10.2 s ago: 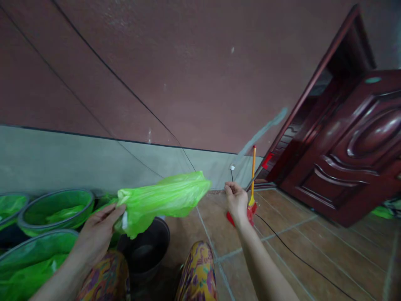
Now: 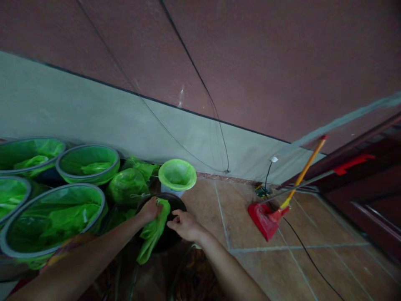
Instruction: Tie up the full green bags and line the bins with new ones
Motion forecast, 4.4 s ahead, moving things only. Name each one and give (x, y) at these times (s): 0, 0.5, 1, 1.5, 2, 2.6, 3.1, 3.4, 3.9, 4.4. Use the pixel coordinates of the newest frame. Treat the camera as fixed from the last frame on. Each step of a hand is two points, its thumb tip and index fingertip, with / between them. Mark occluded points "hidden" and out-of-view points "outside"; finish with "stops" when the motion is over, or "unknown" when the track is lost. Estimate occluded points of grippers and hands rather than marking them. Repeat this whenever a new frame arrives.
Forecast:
green plastic bin liner: (154, 228) (163, 225) (168, 233) (169, 234) (157, 229) (162, 230) (162, 228) (162, 225) (162, 226) (159, 223)
left hand: (162, 204)/(162, 205) (165, 221)/(167, 218) (146, 198)/(151, 202) (159, 196)/(161, 184) (152, 207)/(154, 206) (151, 205)/(152, 198) (148, 196)/(150, 200) (158, 196)/(159, 200) (158, 202)/(164, 203) (145, 194)/(150, 194)
right hand: (168, 225)/(170, 215) (169, 220)/(168, 212) (177, 243)/(172, 225) (170, 212)/(169, 216) (176, 204)/(176, 206) (177, 214)/(182, 200) (184, 202)/(182, 206) (178, 207)/(179, 193) (179, 200)/(173, 199) (193, 207)/(191, 206)

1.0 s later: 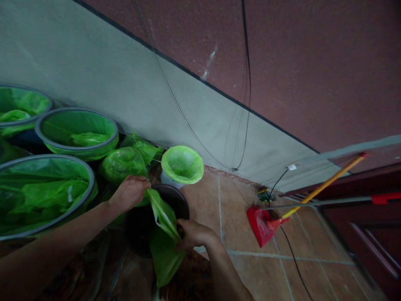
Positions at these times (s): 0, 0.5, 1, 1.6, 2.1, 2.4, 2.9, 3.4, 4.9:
green plastic bin liner: (165, 237) (165, 237) (152, 228) (157, 228) (159, 227) (158, 225) (159, 227) (156, 221) (166, 225)
left hand: (144, 189)/(150, 193) (160, 190)/(165, 176) (150, 199)/(152, 197) (148, 196)/(151, 187) (147, 185)/(149, 190) (159, 189)/(160, 193) (158, 196)/(164, 198) (143, 183)/(149, 183) (148, 186)/(155, 180)
right hand: (174, 250)/(171, 225) (171, 210)/(168, 214) (179, 203)/(179, 205) (178, 213)/(185, 196) (188, 200)/(185, 204) (181, 206)/(184, 189) (183, 198)/(177, 195) (198, 209)/(195, 206) (189, 198)/(185, 198)

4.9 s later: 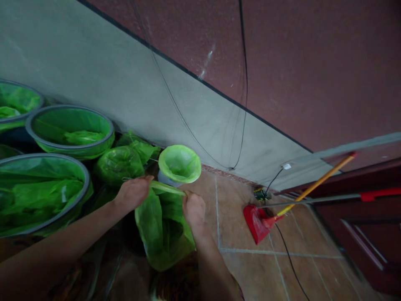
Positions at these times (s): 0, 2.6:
green plastic bin liner: (163, 224) (174, 215)
right hand: (186, 197)/(182, 198) (198, 203)/(196, 206)

